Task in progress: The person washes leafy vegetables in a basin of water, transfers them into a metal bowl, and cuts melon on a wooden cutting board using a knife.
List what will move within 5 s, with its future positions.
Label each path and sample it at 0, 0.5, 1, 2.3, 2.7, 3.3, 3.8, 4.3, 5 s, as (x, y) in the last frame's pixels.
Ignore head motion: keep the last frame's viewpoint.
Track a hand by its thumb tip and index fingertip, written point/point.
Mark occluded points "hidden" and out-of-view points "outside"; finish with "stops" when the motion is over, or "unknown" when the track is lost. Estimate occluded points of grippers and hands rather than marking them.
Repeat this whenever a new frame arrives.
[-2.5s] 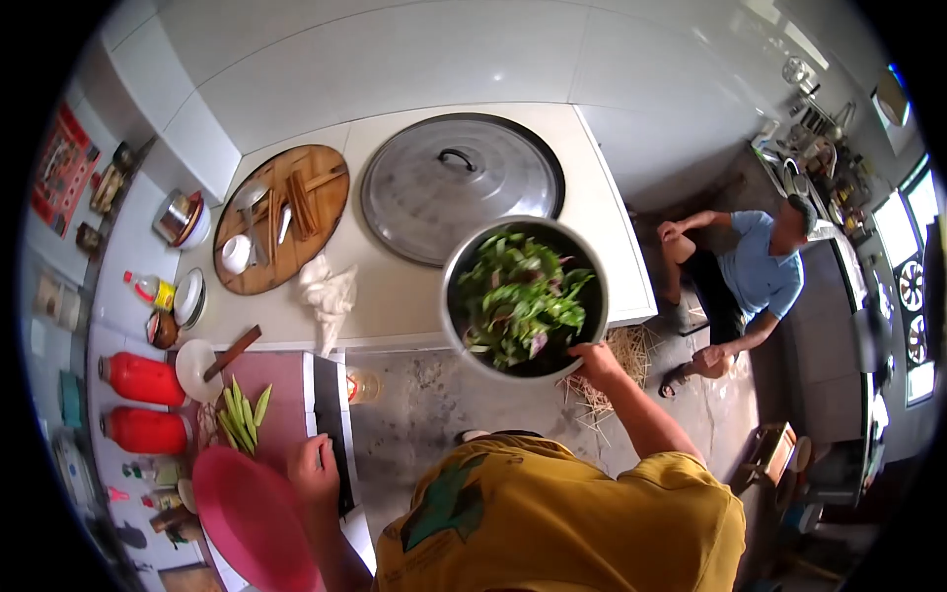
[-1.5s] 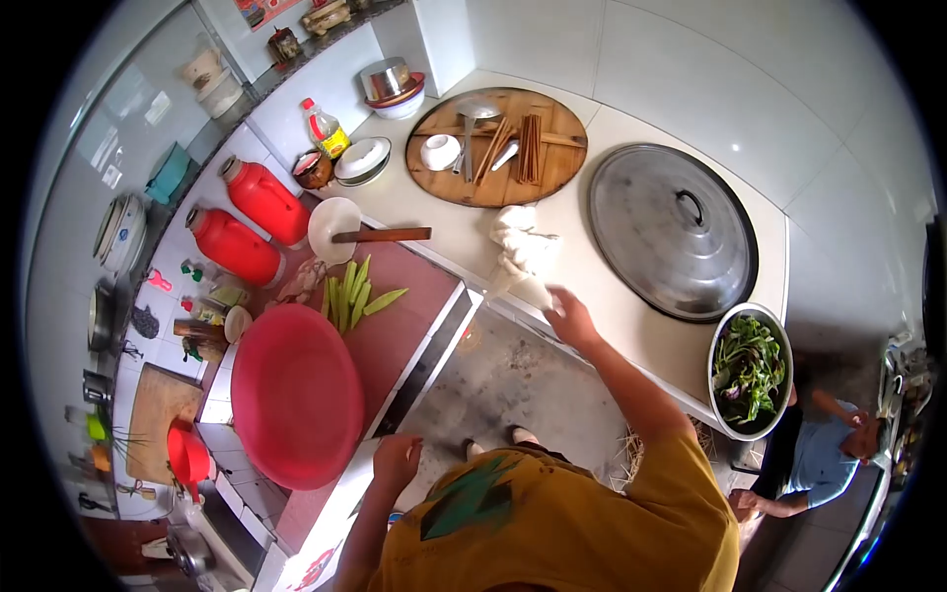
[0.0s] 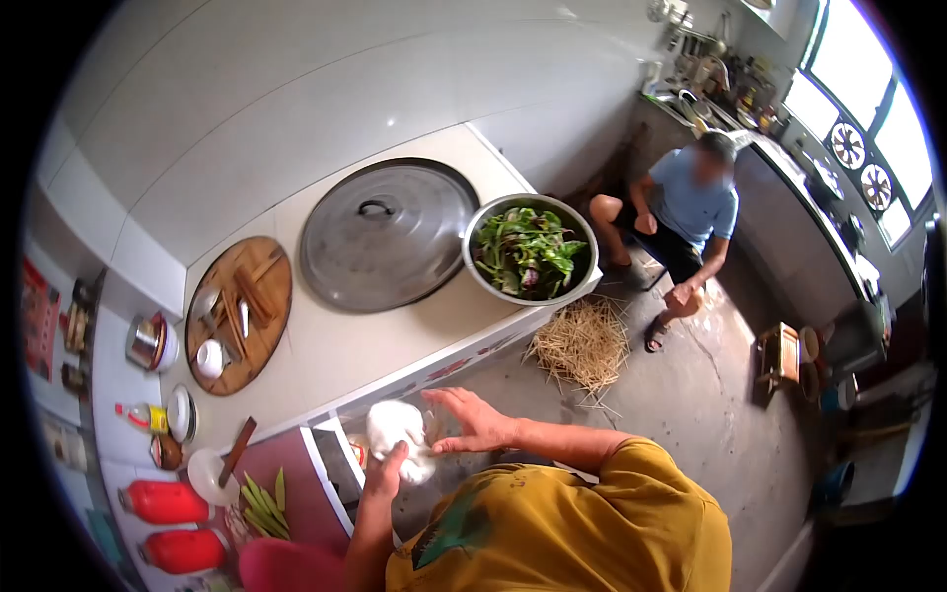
white dishcloth: (400, 437) (433, 383) (480, 326) (397, 329) (384, 347) (380, 347) stops
white scoop with wooden handle: (220, 469) (220, 469) (220, 469) (217, 471) (208, 470) (185, 491) (161, 334) (197, 282) (198, 297)
left hand: (405, 440)/(404, 420) (463, 378)/(450, 356) (475, 353)/(458, 318) (251, 420)/(255, 436) (251, 438)/(249, 444) (243, 487)/(232, 493) (200, 378)/(181, 379) (217, 316)/(200, 310) (232, 335)/(213, 326)
right hand: (436, 449)/(429, 404) (498, 374)/(484, 352) (481, 321)/(478, 304) (361, 351)/(342, 333) (361, 364)/(342, 345) unknown

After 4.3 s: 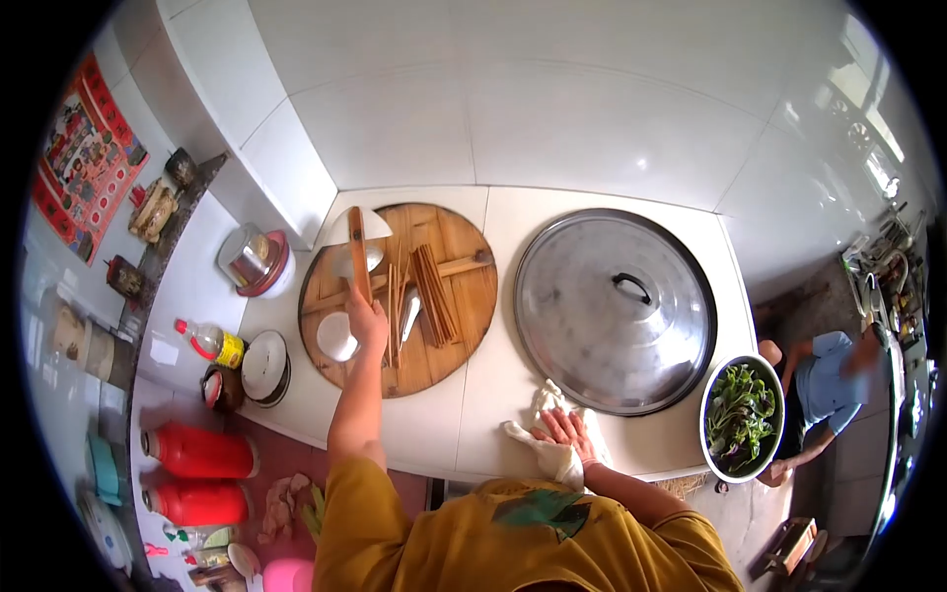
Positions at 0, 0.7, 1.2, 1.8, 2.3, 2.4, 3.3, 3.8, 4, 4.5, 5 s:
white dishcloth: (553, 438) (554, 431) (555, 427) (565, 433) (406, 402) (397, 424) (377, 431) stops
white scoop with wooden handle: (358, 237) (353, 257) (360, 271) stops
large pink plastic basin: (290, 577) (290, 577) (290, 577) (290, 577) outside outside outside outside outside outside outside
left hand: (376, 303)/(353, 284) (392, 341)/(370, 320) (506, 478)/(490, 454) (475, 590)/(471, 589) outside outside unknown
right hand: (542, 455)/(534, 428) (540, 454)/(532, 428) (536, 450)/(530, 426) (541, 446)/(530, 438) (390, 426)/(371, 410) (373, 447)/(343, 429) (345, 575)/(329, 556) (290, 559)/(289, 548) (273, 570)/(272, 559) outside outside

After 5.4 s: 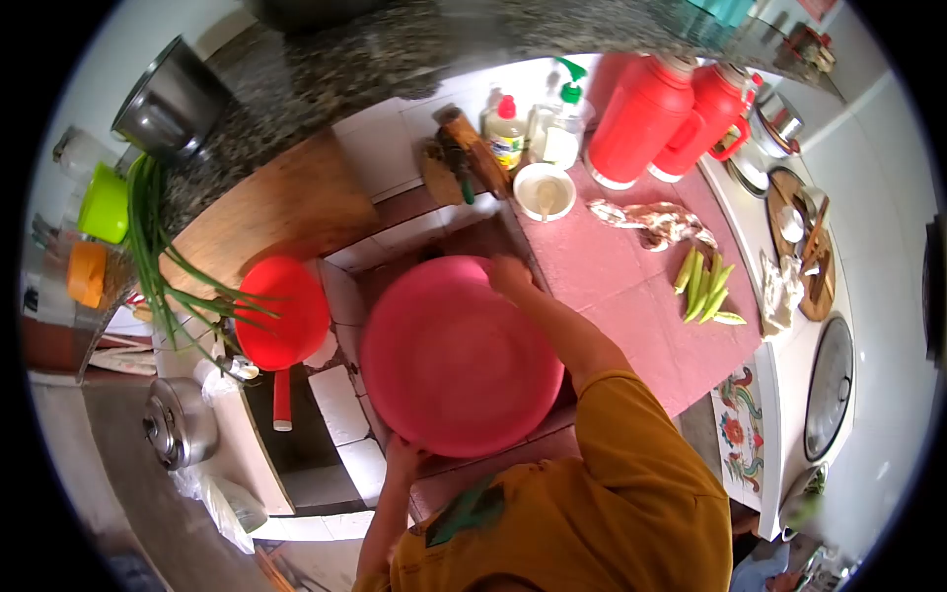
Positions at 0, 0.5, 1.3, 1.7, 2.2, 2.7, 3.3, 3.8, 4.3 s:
bunch of green okra: (704, 287) (704, 287) (713, 251) (709, 235) (709, 270) (706, 291) stops
left hand: (424, 436)/(415, 424) (426, 431)/(413, 422) (432, 477)/(405, 468) (463, 485)/(433, 474) (454, 528)/(431, 522) (463, 557)/(451, 549) outside/(491, 591) outside outside
right hand: (483, 270)/(492, 266) (643, 343)/(663, 325) (692, 246)/(702, 233) (686, 253)/(705, 229) (687, 282)/(712, 255) (512, 437)/(501, 436) (491, 516)/(480, 510) (440, 546)/(431, 534) (364, 590)/outside

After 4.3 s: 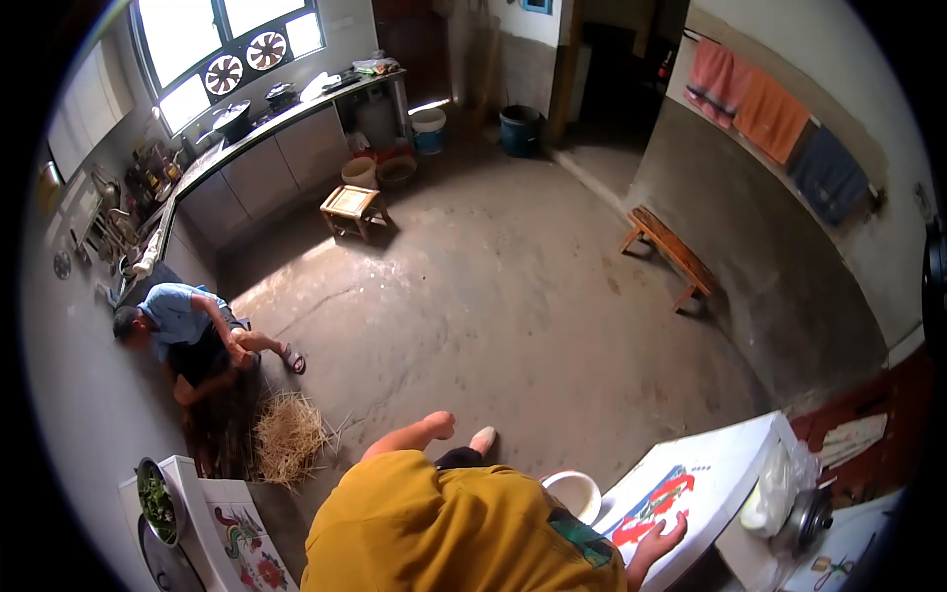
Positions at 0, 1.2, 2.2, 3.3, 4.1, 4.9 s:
winter melon piece in a clear plastic bag: (771, 490) (771, 490) (771, 490) (762, 498) (787, 488) (755, 500)
left hand: (445, 431)/(453, 426) (617, 355)/(621, 354) (819, 498)/(815, 501) (778, 499)/(779, 503) (822, 495)/(822, 498) (771, 543)/(761, 554)
right hand: (663, 524)/(679, 516) (632, 508)/(635, 514) (767, 498)/(764, 508) (745, 544)/(750, 538) (799, 482)/(800, 498) (738, 467)/(726, 471)

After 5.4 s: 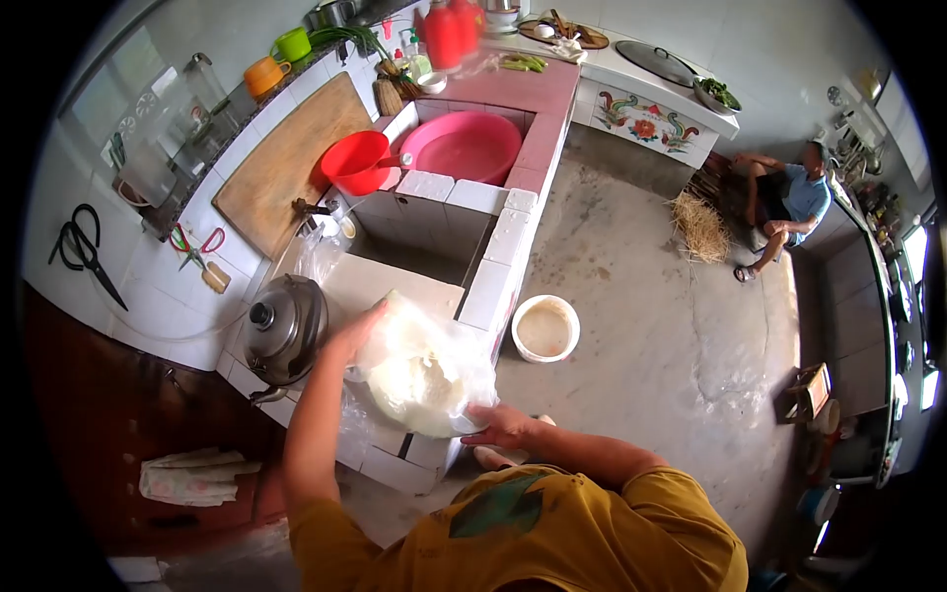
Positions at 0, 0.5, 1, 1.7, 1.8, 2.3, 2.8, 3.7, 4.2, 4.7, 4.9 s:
winter melon piece in a clear plastic bag: (422, 370) (575, 378) (720, 312) (646, 158) (635, 144) (564, 79) (535, 77) (536, 82) (539, 79) (539, 69) (531, 83)
left hand: (383, 303)/(391, 314) (499, 341)/(509, 345) (696, 266)/(685, 282) (601, 129)/(604, 149) (592, 115)/(592, 133) (536, 61)/(542, 72) (503, 66)/(504, 76) (542, 65)/(540, 69) (542, 65)/(538, 67) (517, 60)/(510, 56) (507, 71)/(498, 78)
right hand: (470, 406)/(462, 404) (644, 367)/(626, 372) (757, 317)/(742, 322) (689, 154)/(677, 159) (675, 140)/(663, 145) (592, 79)/(583, 82) (579, 74)/(574, 76) (564, 79)/(566, 79) (565, 125)/(562, 127) (546, 131)/(542, 131) (565, 127)/(560, 128)

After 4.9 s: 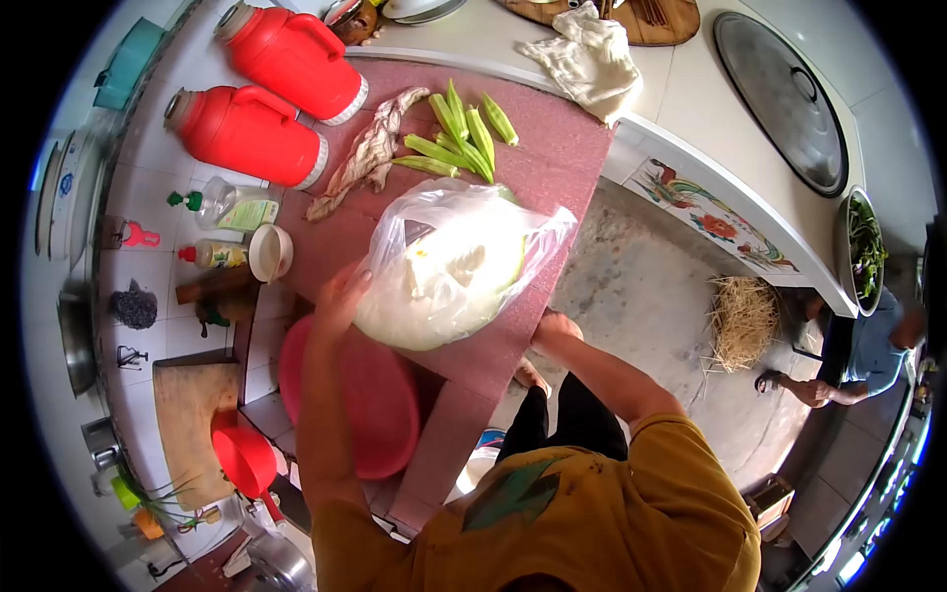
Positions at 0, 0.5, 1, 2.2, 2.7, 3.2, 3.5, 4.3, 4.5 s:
winter melon piece in a clear plastic bag: (448, 266) (437, 267) (438, 268) (436, 279) (432, 275) (432, 272) (425, 277) (437, 282) (443, 280)
steel kitchen cleaver: hidden (641, 374) (570, 308) (444, 267) (449, 275) (450, 263) (446, 263) (454, 262) (456, 264)
left hand: (370, 277)/(367, 265) (478, 322)/(472, 285) (502, 374)/(503, 365) (370, 288)/(346, 254) (377, 261)/(353, 239) (371, 292)/(350, 240) (367, 304)/(340, 249) (437, 184)/(432, 157) (457, 201)/(451, 169)
right hand: (531, 330)/(524, 319) (652, 406)/(650, 387) (608, 368)/(609, 372) (508, 282)/(512, 274) (521, 310)/(520, 295) (523, 294)/(522, 285) (524, 293)/(521, 280) (521, 288)/(519, 277) (516, 286)/(511, 274)

